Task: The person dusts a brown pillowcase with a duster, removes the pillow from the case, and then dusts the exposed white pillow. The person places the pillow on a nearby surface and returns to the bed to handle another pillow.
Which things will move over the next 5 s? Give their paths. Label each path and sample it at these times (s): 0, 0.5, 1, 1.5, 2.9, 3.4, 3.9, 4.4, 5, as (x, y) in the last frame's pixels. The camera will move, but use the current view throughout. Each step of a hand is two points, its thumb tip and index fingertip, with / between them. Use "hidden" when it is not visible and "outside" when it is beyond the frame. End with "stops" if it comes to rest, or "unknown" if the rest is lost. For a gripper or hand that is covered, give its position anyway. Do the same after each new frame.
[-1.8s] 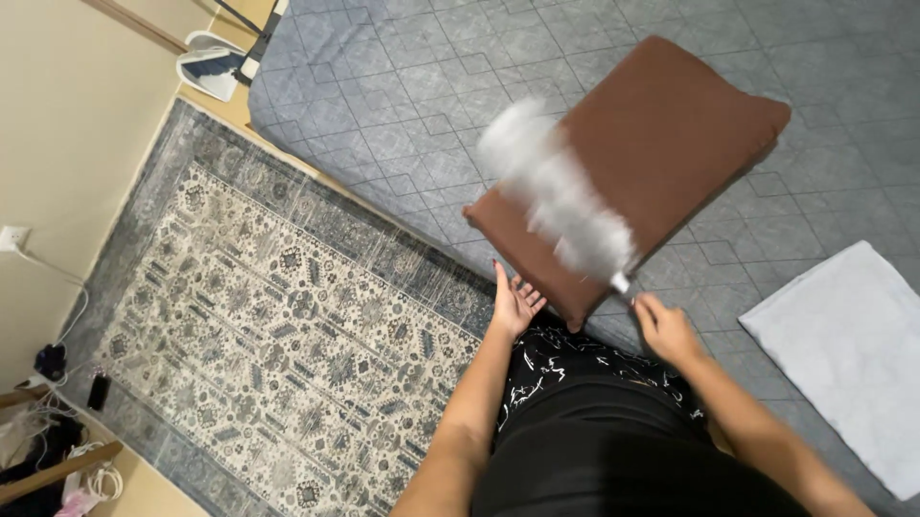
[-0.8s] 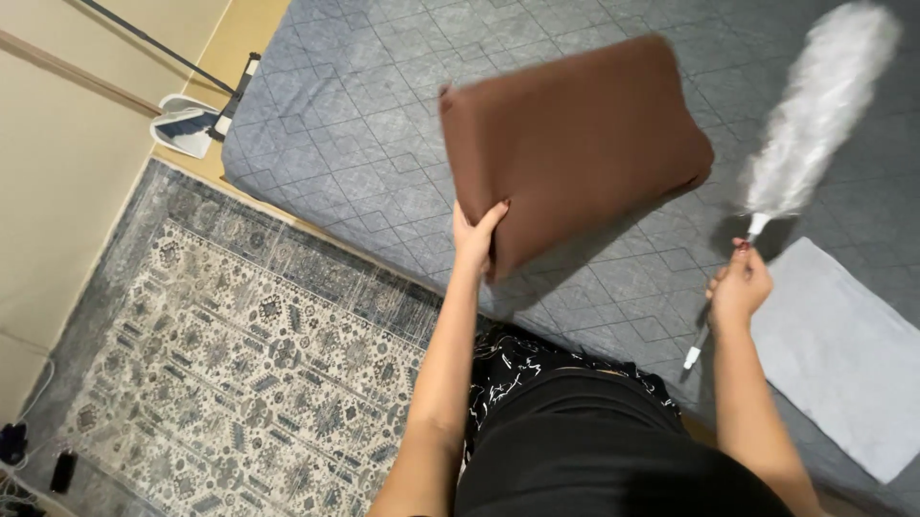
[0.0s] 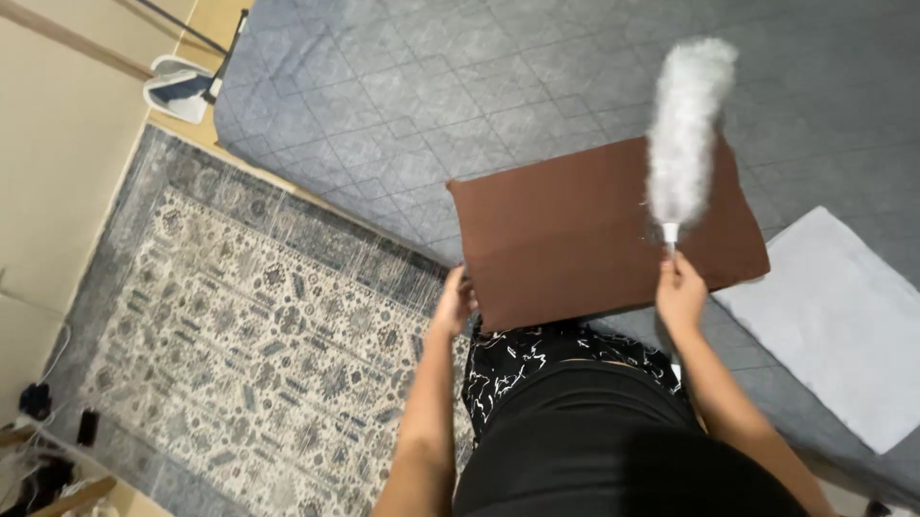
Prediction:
gray fluffy duster: (681, 165) (671, 213) (567, 238) (773, 112) (717, 122) stops
brown pillowcase: (601, 233) (587, 223) (603, 209) (572, 221) (527, 245) (523, 249) (538, 240) (574, 262) (662, 264)
white bamboo pillow: hidden hidden hidden hidden hidden hidden hidden (648, 205) (716, 194)
left hand: (463, 267)/(460, 263) (469, 258)/(483, 264) (454, 258)/(469, 262) (449, 259)/(458, 262) (612, 241)/(601, 233) (599, 230)/(608, 232) (634, 257)/(614, 244) (608, 177)/(620, 131) (627, 168)/(644, 121)
right hand: (665, 260)/(670, 251) (673, 307)/(674, 300) (640, 306)/(639, 301) (748, 215)/(761, 193) (615, 297)/(610, 290) (616, 243)/(644, 199) (671, 210)/(684, 184) (671, 177)/(679, 164) (786, 118)/(777, 114)

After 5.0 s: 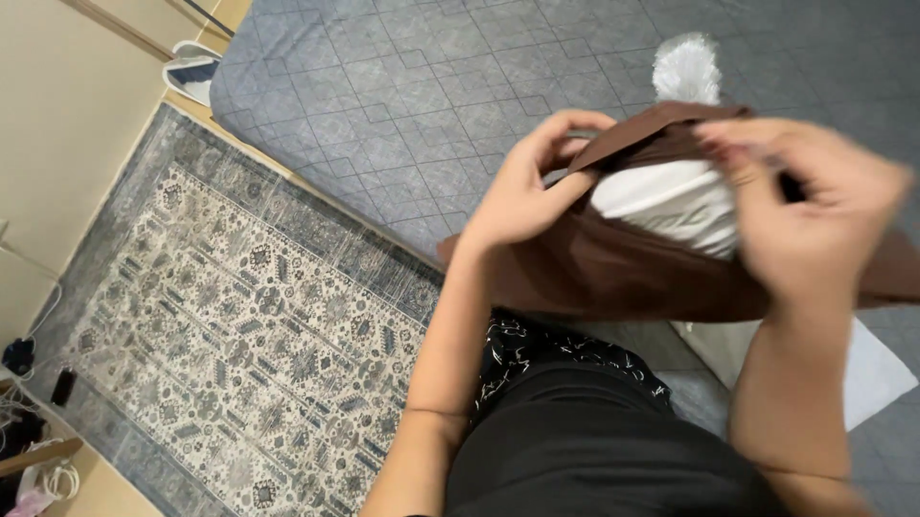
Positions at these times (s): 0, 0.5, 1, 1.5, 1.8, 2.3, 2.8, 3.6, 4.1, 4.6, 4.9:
brown pillowcase: (632, 273) (644, 302) (602, 288) (601, 248) (601, 246) (598, 248) (598, 240) (668, 180) (662, 151) (671, 147) (663, 146)
white bamboo pillow: (668, 204) (630, 254) (567, 238) (549, 193) (555, 191) (587, 195) (562, 285) (579, 280) (562, 248) (566, 248) (574, 243)
left hand: (592, 175)/(609, 131) (614, 223)/(625, 184) (544, 204)/(554, 165) (517, 158)/(529, 136) (521, 159)/(532, 134) (553, 177)/(542, 151) (509, 222)/(521, 215) (572, 240)/(619, 184) (554, 174)/(576, 151) (564, 184)/(594, 155) (576, 181)/(603, 151)
right hand: (729, 134)/(722, 130) (646, 171)/(637, 183) (593, 170)/(594, 162) (617, 222)/(675, 173) (616, 218)/(675, 176) (690, 164)/(688, 141) (671, 234)/(643, 236) (661, 232)/(668, 188) (673, 217)/(689, 191) (667, 198)/(712, 148) (692, 168)/(726, 156)

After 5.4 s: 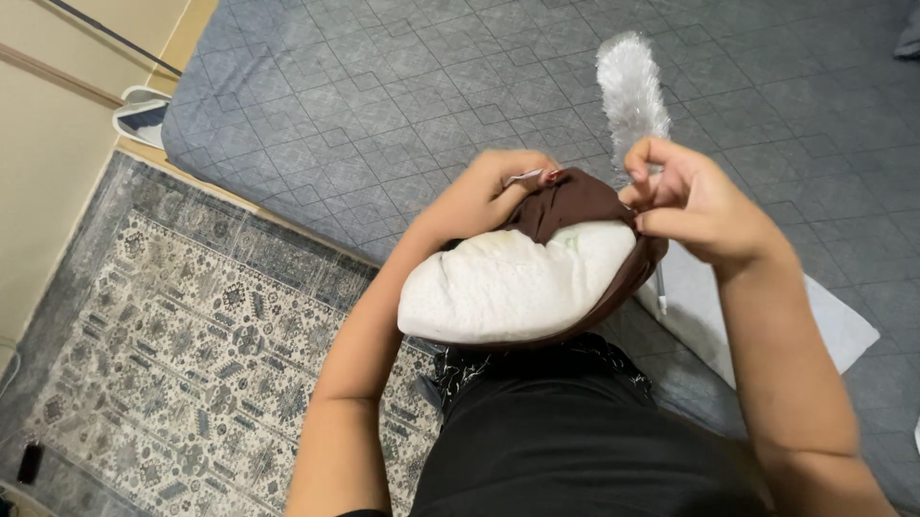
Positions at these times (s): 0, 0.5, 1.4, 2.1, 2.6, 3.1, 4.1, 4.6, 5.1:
brown pillowcase: (578, 204) (573, 226) (542, 272) (569, 260) (578, 114) (559, 182) (542, 163) (570, 157) (549, 176)
white bamboo pillow: (515, 284) (538, 315) (530, 175) (533, 195) (507, 187) (483, 288) (499, 286) (518, 265) (472, 283)
left hand: (543, 185)/(554, 181) (570, 207)/(588, 218) (572, 203)/(513, 154) (542, 222)/(524, 209) (520, 221)/(526, 171) (426, 272)/(393, 278) (468, 255)/(454, 245) (474, 278)/(465, 255) (430, 264)/(424, 270)
right hand: (641, 226)/(639, 185) (674, 222)/(667, 218) (584, 175)/(598, 142) (607, 154)/(625, 125) (678, 152)/(715, 132) (559, 284)/(572, 266) (504, 238)/(503, 214) (521, 165)/(513, 156) (517, 241)/(521, 223)

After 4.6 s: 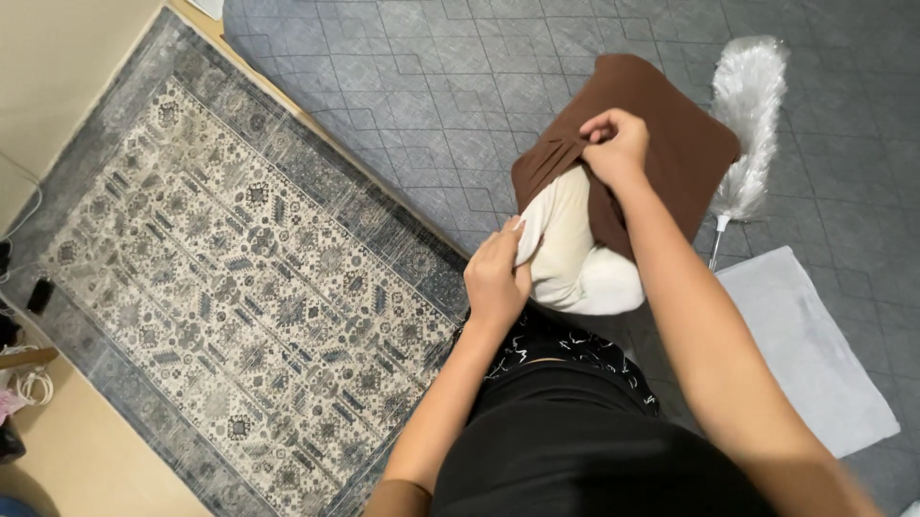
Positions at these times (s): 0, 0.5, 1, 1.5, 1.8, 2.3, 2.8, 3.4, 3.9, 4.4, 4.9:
brown pillowcase: (647, 151) (617, 164) (615, 171) (620, 168) (624, 161) (648, 131) (635, 127) (679, 130) (709, 118) (625, 161) (633, 141)
white bamboo pillow: (572, 251) (496, 251) (481, 252) (494, 247) (505, 243) (547, 211) (538, 213) (630, 261) (585, 145) (510, 238) (546, 236)
left hand: (520, 251)/(520, 224) (459, 219)/(450, 223) (515, 288)/(500, 276) (527, 266)/(517, 267) (535, 261)/(529, 266) (557, 251)/(545, 242) (539, 250)/(463, 227) (610, 305)/(632, 252) (561, 185)/(570, 179) (514, 233)/(501, 217) (539, 263)/(522, 239)
right hand: (591, 143)/(587, 131) (560, 222)/(568, 204) (529, 301)/(549, 274) (565, 266)/(566, 265) (559, 252)/(584, 241) (653, 206)/(662, 193) (629, 197)/(633, 166) (670, 206)/(670, 183) (840, 141)/(854, 105) (551, 233)/(562, 204) (616, 183)/(625, 184)

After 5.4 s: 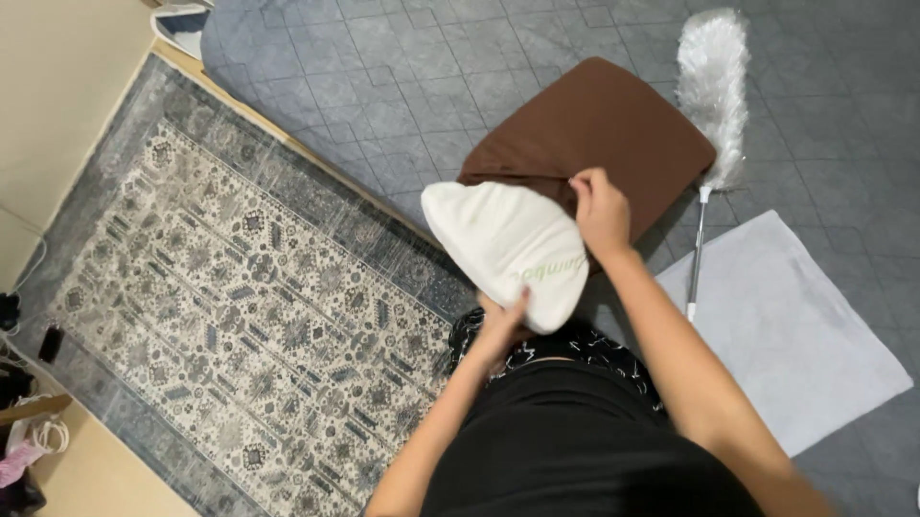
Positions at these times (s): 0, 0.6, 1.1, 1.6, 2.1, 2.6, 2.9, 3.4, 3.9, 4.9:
brown pillowcase: (597, 141) (611, 157) (621, 133) (603, 161) (600, 166) (666, 165) (691, 147) (653, 178) (581, 155) (624, 151)
white bamboo pillow: (510, 244) (504, 252) (551, 225) (509, 264) (503, 277) (546, 295) (563, 286) (553, 243) (469, 237) (512, 221)
left hand: (528, 289)/(492, 280) (538, 280)/(524, 266) (556, 275)/(543, 271) (491, 282)/(481, 278) (468, 219)/(453, 228) (547, 261)/(515, 249) (570, 267)/(540, 257) (516, 268)/(489, 260) (430, 238)/(427, 261) (516, 267)/(509, 265)
right hand: (575, 180)/(581, 179) (573, 267)/(598, 258) (658, 210)/(670, 212) (602, 259)/(613, 258) (585, 230)/(589, 213) (541, 202)/(556, 193) (566, 148)/(588, 150) (644, 86)/(659, 96) (545, 258)/(559, 210) (637, 227)/(645, 252)

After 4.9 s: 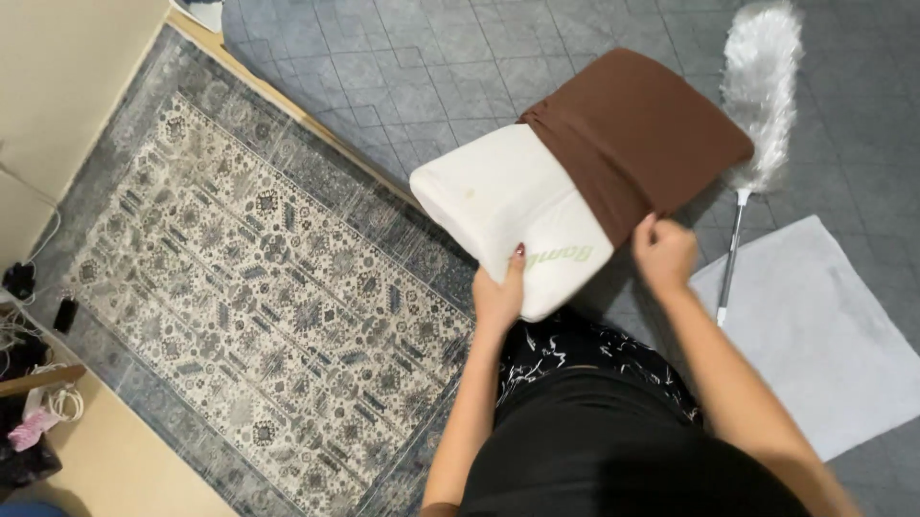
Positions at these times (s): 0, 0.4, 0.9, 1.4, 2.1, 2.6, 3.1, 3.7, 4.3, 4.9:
brown pillowcase: (635, 136) (647, 150) (613, 178) (613, 178) (700, 196) (709, 209) (700, 222) (706, 245) (714, 236) (647, 236)
white bamboo pillow: (517, 208) (545, 238) (509, 253) (504, 269) (525, 282) (591, 269) (570, 250) (558, 268) (591, 229) (513, 124)
left hand: (520, 256)/(513, 254) (524, 295)/(516, 290) (468, 207)/(456, 194) (504, 184)/(474, 185) (588, 279)/(555, 214) (607, 263)/(585, 259) (558, 249)/(552, 230) (693, 248)/(646, 219) (566, 231)/(574, 217) (548, 220)/(547, 159)
right hand: (646, 216)/(652, 242) (702, 218)/(700, 238) (683, 268)/(680, 264) (798, 268)/(800, 255) (585, 206)/(598, 203) (718, 128)/(717, 138) (726, 139)/(727, 148) (730, 168)/(744, 181) (776, 171)/(780, 184) (733, 258)/(738, 267)

